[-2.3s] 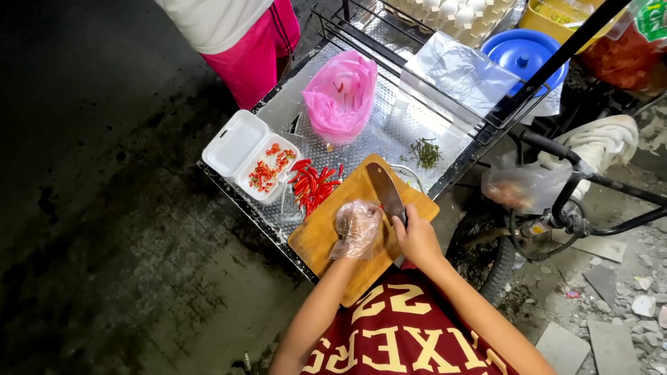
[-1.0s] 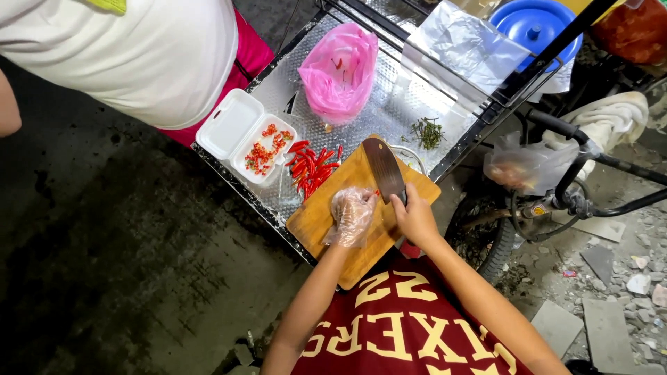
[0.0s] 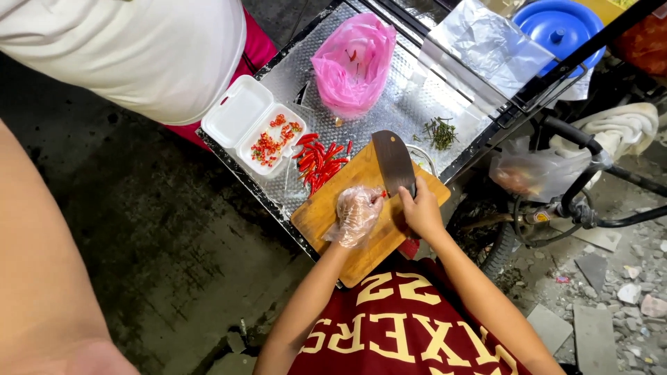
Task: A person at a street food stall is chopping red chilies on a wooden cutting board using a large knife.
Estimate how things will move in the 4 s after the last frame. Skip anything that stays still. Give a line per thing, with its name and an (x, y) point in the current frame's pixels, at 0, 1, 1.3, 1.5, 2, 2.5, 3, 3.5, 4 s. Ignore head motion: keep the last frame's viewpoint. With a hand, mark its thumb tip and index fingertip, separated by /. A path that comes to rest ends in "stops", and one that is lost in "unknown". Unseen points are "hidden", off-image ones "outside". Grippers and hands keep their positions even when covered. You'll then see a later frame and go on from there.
large cleaver knife: (397, 172) (389, 180) (381, 180) (381, 179) (394, 171) (395, 176) (389, 181) (385, 182) (388, 169)
left hand: (383, 199)/(380, 198) (386, 196)/(383, 200) (373, 184)/(373, 195) (369, 185)/(369, 191) (383, 197)/(381, 197) (382, 198)/(378, 203) (372, 190)/(370, 193) stops
right hand: (400, 190)/(408, 192) (393, 205)/(401, 206) (384, 205)/(395, 208) (384, 206)/(396, 207) (399, 192)/(409, 191) (400, 199)/(407, 200) (395, 204)/(404, 207) (390, 208)/(401, 210) (392, 187)/(403, 195)

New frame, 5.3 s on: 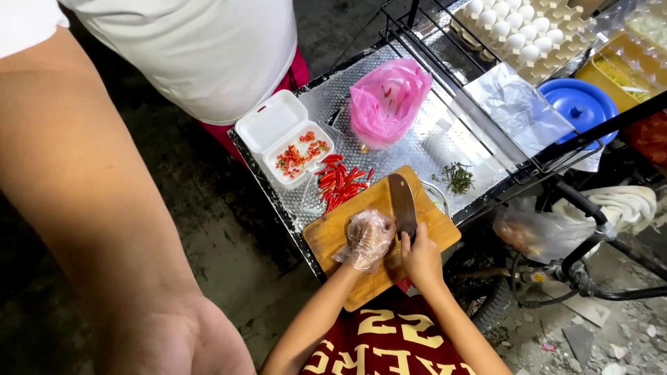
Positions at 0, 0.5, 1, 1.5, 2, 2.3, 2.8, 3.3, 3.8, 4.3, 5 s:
large cleaver knife: (404, 211) (404, 198) (404, 203) (400, 211) (407, 204) (401, 207) (399, 212) (406, 201) (402, 203) (404, 204) (399, 204)
right hand: (404, 235)/(412, 234) (403, 217)/(413, 218) (403, 225)/(410, 225) (398, 236)/(406, 237) (404, 226)/(412, 226) (401, 230)/(408, 228) (397, 236)/(406, 236) (403, 224)/(410, 225) (399, 228)/(407, 229) (402, 230)/(410, 231) (394, 228)/(405, 227)

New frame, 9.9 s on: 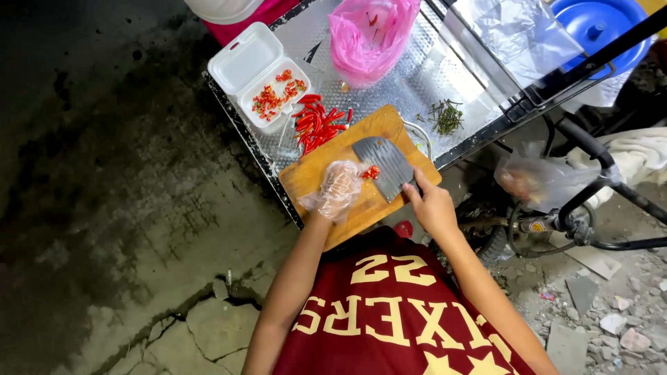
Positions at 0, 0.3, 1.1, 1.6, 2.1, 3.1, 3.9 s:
large cleaver knife: (389, 171) (383, 180) (365, 183) (301, 102) (276, 68) (298, 56) (414, 173)
red chili pepper: (371, 173) (364, 183) (352, 180) (287, 100) (261, 94) hidden hidden
left hand: (362, 180)/(364, 177) (359, 198)/(354, 183) (335, 174)/(335, 164) (263, 87)/(269, 76) (260, 65)/(261, 61) (276, 99)/(268, 92) (338, 116)/(336, 116)
right hand: (403, 186)/(409, 170) (395, 197)/(405, 180) (384, 200)/(390, 182) (313, 117)/(323, 105) (281, 85)/(296, 73) (299, 73)/(314, 62) (421, 198)/(420, 196)

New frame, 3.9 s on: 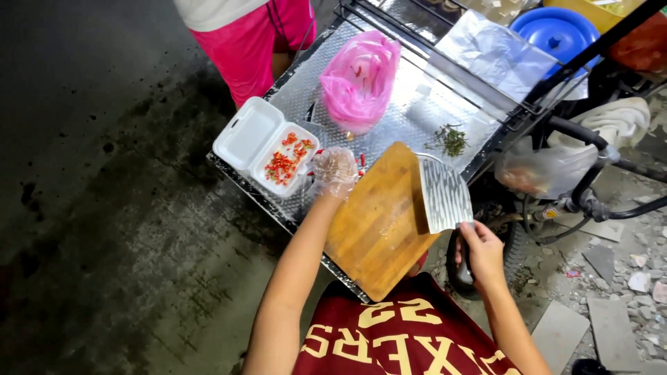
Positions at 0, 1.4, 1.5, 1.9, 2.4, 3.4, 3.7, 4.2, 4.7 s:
large cleaver knife: (448, 202) (442, 198) (435, 195) (423, 191) (420, 189) (412, 175) (421, 181) (412, 186) (406, 181)
left hand: (349, 165)/(346, 165) (400, 202)/(396, 199) (399, 202)/(397, 204) (404, 201)/(401, 206) (406, 202)/(404, 206) (405, 205)/(402, 206) stops
right hand: (464, 224)/(460, 222) (455, 220)/(456, 214) (447, 216)/(447, 210) (431, 213)/(434, 204) (429, 210)/(432, 202) (417, 196)/(425, 191) (427, 203)/(432, 198) (420, 210)/(425, 205) (411, 206)/(421, 203)

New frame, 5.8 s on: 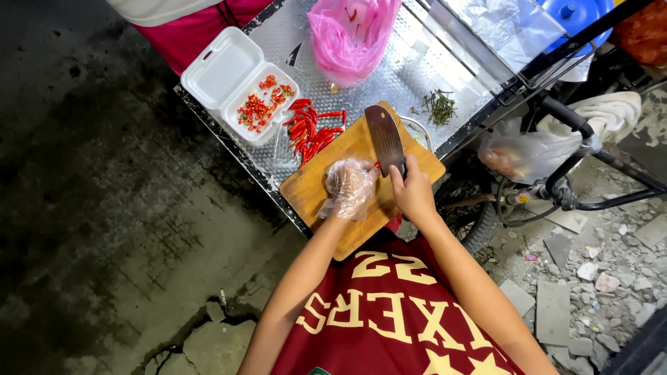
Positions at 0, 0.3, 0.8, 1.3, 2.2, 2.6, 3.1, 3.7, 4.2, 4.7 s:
right hand: (389, 169)/(397, 165) (390, 170)/(397, 166) (389, 178)/(397, 180) (383, 168)/(394, 168) (388, 175)/(396, 176) (383, 179)/(391, 182) (397, 167)/(406, 170) (384, 177)/(393, 179) stops

